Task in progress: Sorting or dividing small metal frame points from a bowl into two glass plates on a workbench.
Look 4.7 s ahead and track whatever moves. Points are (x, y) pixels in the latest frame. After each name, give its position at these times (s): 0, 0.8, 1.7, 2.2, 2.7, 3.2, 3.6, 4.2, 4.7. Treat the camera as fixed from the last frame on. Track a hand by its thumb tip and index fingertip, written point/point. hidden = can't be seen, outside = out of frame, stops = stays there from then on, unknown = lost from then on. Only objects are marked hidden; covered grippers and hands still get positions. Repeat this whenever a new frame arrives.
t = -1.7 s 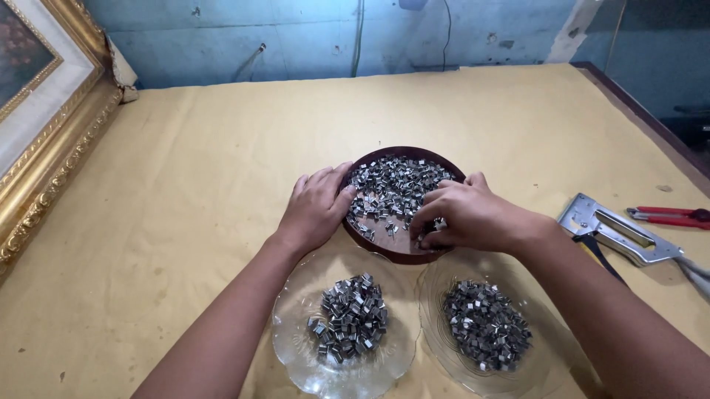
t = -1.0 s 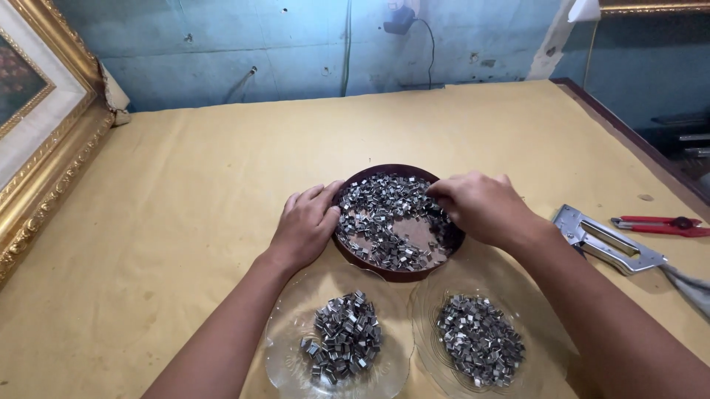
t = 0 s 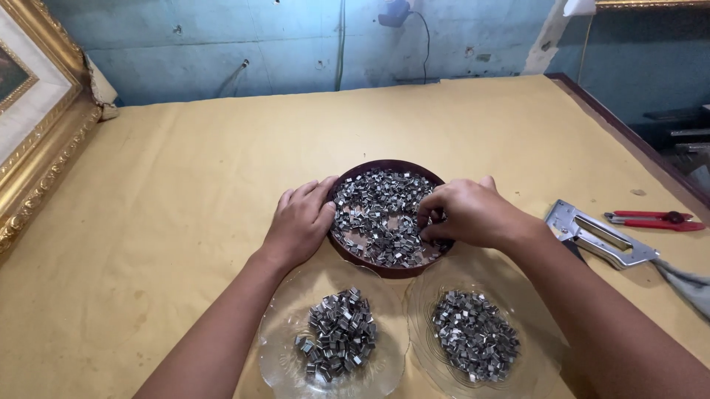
right hand: (422, 239)/(425, 228) (427, 237)/(420, 231) (418, 229)/(413, 226) (419, 234)/(414, 226) (413, 220)/(414, 213) (423, 217)/(418, 210) (421, 237)/(414, 229) (417, 231)/(414, 225) (380, 272)/(373, 265)

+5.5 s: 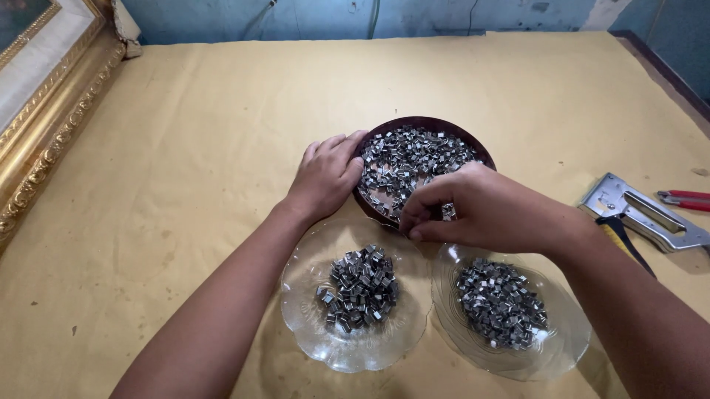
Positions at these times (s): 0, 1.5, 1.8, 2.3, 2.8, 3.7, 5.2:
right hand: (412, 239)/(400, 233) (426, 202)/(428, 196) (464, 175)/(469, 169) (464, 189)/(460, 179) (461, 194)/(456, 183) (450, 182)/(449, 175) (455, 176)/(452, 166)

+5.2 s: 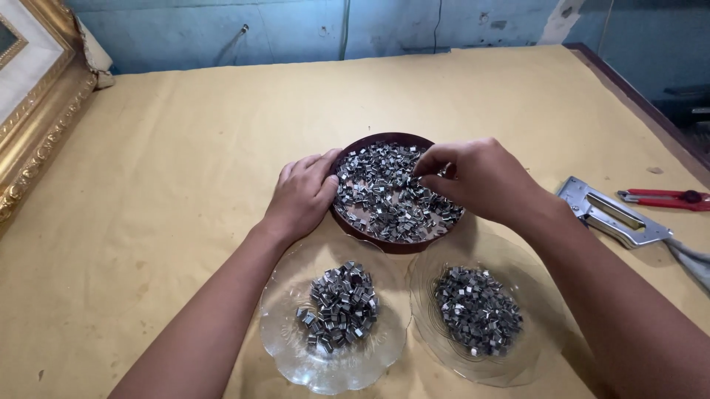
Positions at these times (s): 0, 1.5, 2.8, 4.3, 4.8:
right hand: (425, 189)/(422, 179) (417, 207)/(405, 202) (420, 214)/(420, 208) (434, 224)/(426, 220) (434, 224)/(426, 217)

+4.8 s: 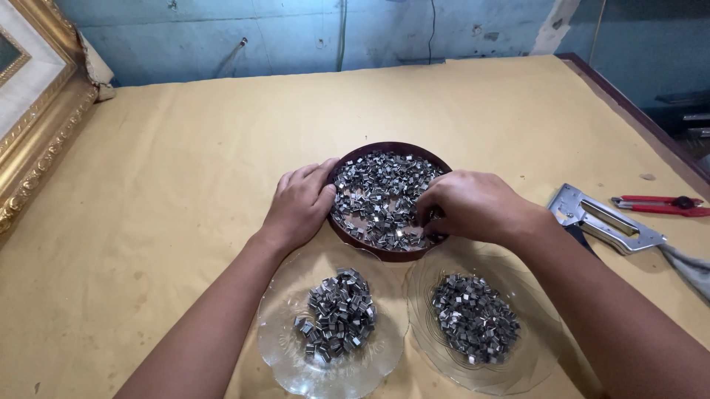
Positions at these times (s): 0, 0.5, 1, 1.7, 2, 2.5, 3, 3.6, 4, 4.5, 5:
right hand: (430, 231)/(423, 224) (392, 231)/(390, 228) (417, 236)/(414, 231) (417, 236)/(414, 230) (417, 223)/(416, 222) (405, 222)/(407, 221) (413, 232)/(415, 226) (402, 221)/(401, 216) (415, 231)/(419, 227) (417, 231)/(408, 235) (417, 231)/(418, 226)

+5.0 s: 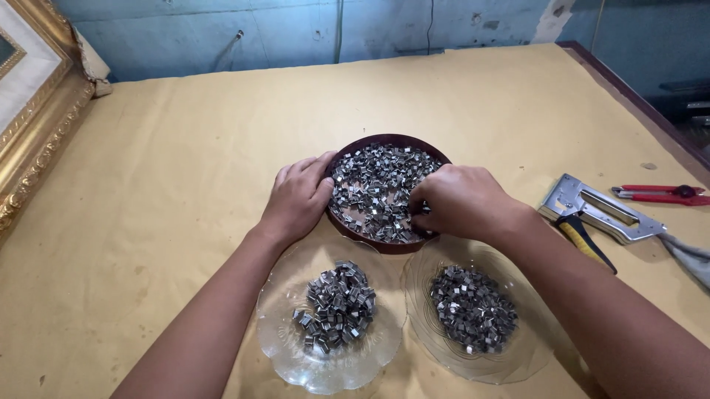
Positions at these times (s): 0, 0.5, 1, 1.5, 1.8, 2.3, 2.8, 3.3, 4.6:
right hand: (415, 222)/(417, 216) (409, 209)/(415, 211) (422, 187)/(418, 181) (435, 201)/(424, 198) (425, 213)/(415, 210) (436, 204)/(425, 204) (424, 215)/(424, 213) (422, 209)/(424, 211) (425, 232)/(420, 225)

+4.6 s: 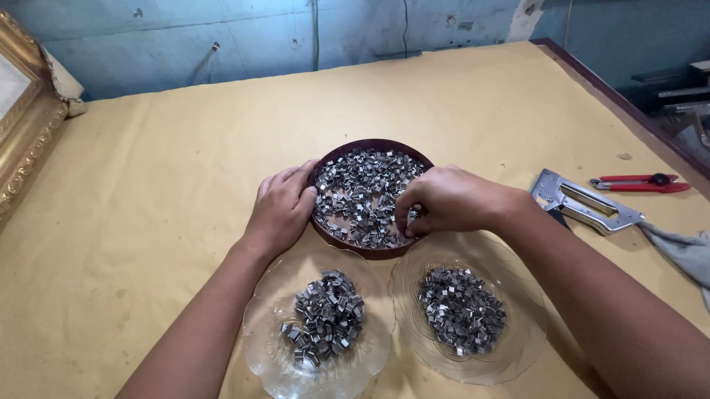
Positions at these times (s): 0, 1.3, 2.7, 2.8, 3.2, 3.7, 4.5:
right hand: (408, 237)/(403, 230) (408, 220)/(409, 213) (401, 208)/(396, 203) (386, 216)/(380, 213) (396, 209)/(393, 205) (405, 219)/(400, 206) (414, 213)/(415, 221)

